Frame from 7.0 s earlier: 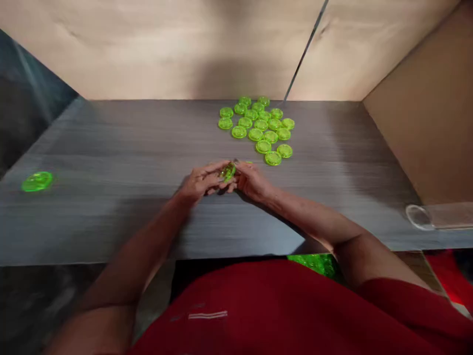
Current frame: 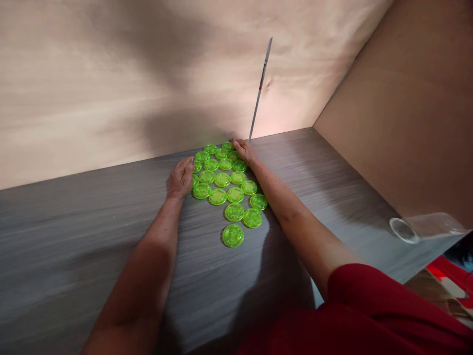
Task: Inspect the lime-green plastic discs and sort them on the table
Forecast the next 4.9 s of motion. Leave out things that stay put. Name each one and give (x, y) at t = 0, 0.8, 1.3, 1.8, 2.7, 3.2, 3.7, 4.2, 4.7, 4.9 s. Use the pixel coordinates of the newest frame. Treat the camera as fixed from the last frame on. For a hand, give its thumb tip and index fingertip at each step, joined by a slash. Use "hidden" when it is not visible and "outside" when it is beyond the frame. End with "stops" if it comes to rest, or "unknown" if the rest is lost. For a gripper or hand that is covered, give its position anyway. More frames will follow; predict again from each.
lime-green plastic disc: (201, 191) (201, 191) (201, 191) (195, 195) (197, 215) stops
lime-green plastic disc: (207, 177) (207, 177) (207, 177) (207, 178) (210, 199) stops
lime-green plastic disc: (195, 180) (192, 179) (191, 181) (195, 182) (194, 196) stops
lime-green plastic disc: (240, 168) (236, 172) (237, 171) (237, 171) (232, 184) stops
left hand: (191, 159)/(196, 160) (185, 158)/(194, 168) (187, 159)/(189, 173) (195, 161)/(197, 160) (199, 167)/(198, 160) (192, 165)/(194, 163) (196, 165)/(198, 161) (191, 175)/(195, 162) (194, 183)/(200, 163) (194, 179)/(198, 162)

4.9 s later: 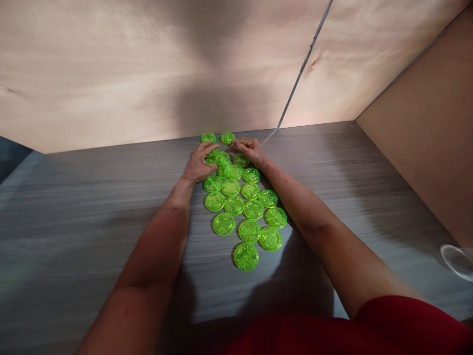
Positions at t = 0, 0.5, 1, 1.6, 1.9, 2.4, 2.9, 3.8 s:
lime-green plastic disc: (222, 159) (223, 157) (222, 156) (222, 156) (222, 156) (221, 155) (221, 156) (217, 151)
left hand: (215, 165)/(221, 148) (209, 158)/(215, 148) (211, 155)/(214, 150) stops
right hand: (227, 144)/(231, 151) (225, 161)/(222, 151) (226, 157)/(223, 150) (231, 142)/(233, 137) (225, 166)/(220, 157) (228, 170)/(219, 160) (235, 175)/(220, 156) (239, 174)/(219, 159)

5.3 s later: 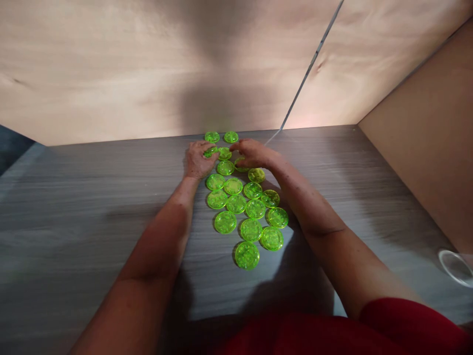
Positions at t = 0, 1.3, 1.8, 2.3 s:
lime-green plastic disc: (242, 163) (238, 147) stops
lime-green plastic disc: hidden hidden (252, 143) (244, 134)
right hand: (240, 163)/(228, 154) (244, 144)/(239, 140) (257, 141)/(258, 135) (263, 136)/(263, 132)

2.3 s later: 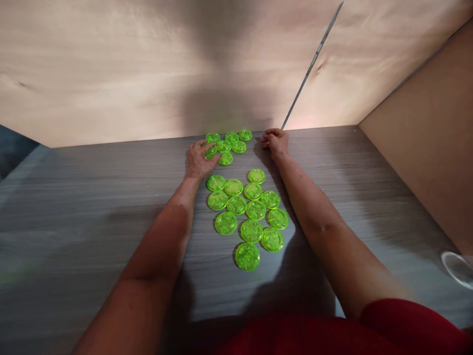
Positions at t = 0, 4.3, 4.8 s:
left hand: (217, 156)/(216, 145) (212, 145)/(213, 150) (210, 146)/(214, 148)
right hand: (263, 137)/(264, 133) (278, 145)/(274, 154) (277, 148)/(274, 154)

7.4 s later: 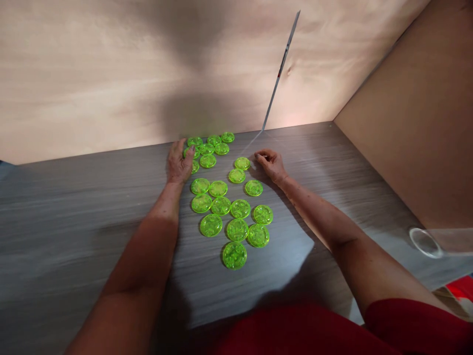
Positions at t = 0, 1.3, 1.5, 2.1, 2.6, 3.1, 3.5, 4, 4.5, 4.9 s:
right hand: (254, 155)/(255, 156) (257, 167)/(249, 169) (256, 168)/(249, 170) (256, 168)/(248, 170) (256, 168)/(248, 170) (256, 168)/(247, 170) (256, 163)/(250, 158) (255, 163)/(251, 161) (254, 163)/(251, 163) (254, 162)/(251, 159)

